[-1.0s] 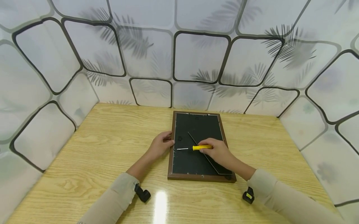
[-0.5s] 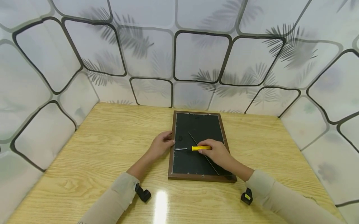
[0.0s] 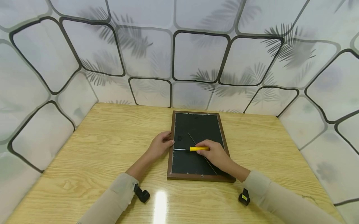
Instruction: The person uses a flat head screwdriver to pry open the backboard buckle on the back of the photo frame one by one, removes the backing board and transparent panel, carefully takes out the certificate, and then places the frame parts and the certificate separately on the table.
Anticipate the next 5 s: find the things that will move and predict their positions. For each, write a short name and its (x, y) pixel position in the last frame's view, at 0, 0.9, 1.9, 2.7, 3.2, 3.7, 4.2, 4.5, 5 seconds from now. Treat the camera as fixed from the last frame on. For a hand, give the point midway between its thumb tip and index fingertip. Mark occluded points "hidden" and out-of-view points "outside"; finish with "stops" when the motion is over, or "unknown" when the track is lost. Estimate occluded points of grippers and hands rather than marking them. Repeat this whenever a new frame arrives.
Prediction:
yellow-handled flat head screwdriver: (192, 149) (192, 149) (191, 148) (188, 143) (186, 140) (182, 138) (179, 136) (174, 135) (175, 135)
right hand: (196, 149) (196, 149) (194, 148) (191, 142) (188, 138) (183, 137) (178, 135) (174, 134) (175, 134)

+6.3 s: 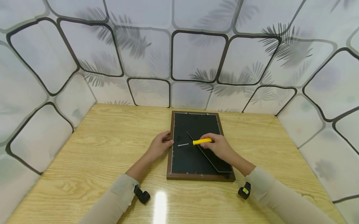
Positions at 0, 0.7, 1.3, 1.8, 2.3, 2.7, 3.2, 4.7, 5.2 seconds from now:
yellow-handled flat head screwdriver: (196, 142) (211, 124) (213, 127) (216, 135) (223, 122) (222, 122) (228, 128) (230, 126) (234, 133)
left hand: (172, 136) (172, 136) (173, 135) (175, 130) (165, 143) (162, 152) (161, 142) (158, 136) (161, 129)
right hand: (201, 142) (216, 125) (218, 128) (221, 135) (228, 123) (227, 123) (232, 129) (235, 127) (239, 135)

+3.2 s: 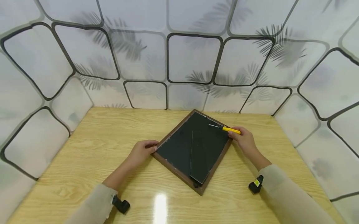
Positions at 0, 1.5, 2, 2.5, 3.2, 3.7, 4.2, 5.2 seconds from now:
yellow-handled flat head screwdriver: (225, 129) (227, 126) (231, 134) (231, 142) (229, 145) (208, 134) (189, 132) (182, 134)
left hand: (158, 144) (155, 138) (159, 131) (162, 126) (162, 129) (162, 138) stops
right hand: (229, 129) (232, 128) (236, 135) (237, 144) (234, 146) (213, 136) (194, 133) (186, 135)

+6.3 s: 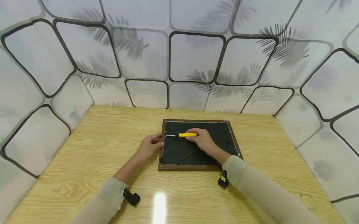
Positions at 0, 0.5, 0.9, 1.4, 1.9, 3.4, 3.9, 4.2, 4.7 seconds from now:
yellow-handled flat head screwdriver: (181, 135) (180, 132) (177, 128) (172, 125) (176, 126) (170, 124) (167, 122) (164, 122) (163, 121)
right hand: (186, 135) (184, 132) (179, 127) (172, 125) (176, 125) (169, 123) (165, 122) (163, 121) (162, 121)

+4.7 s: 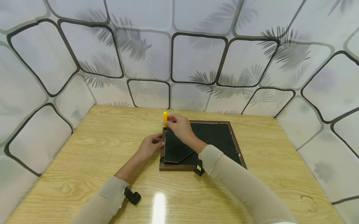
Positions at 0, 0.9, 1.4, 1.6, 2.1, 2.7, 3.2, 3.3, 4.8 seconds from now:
yellow-handled flat head screwdriver: (165, 121) (170, 119) (166, 114) (166, 114) (166, 115) (163, 115) (179, 118) (180, 120) (185, 128)
right hand: (164, 121) (174, 117) (172, 118) (168, 119) (165, 125) (172, 116) (184, 106) (185, 107) (184, 126)

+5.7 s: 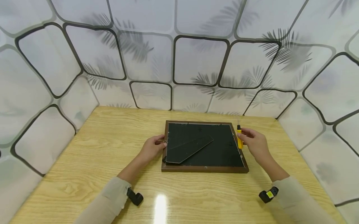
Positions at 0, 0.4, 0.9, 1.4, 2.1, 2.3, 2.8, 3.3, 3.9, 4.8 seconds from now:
yellow-handled flat head screwdriver: (239, 133) (263, 144) (278, 159) (284, 163) stops
right hand: (238, 131) (262, 142) (278, 156) (282, 160) (281, 159) (282, 157) (283, 156) (267, 145) (223, 138) (207, 139)

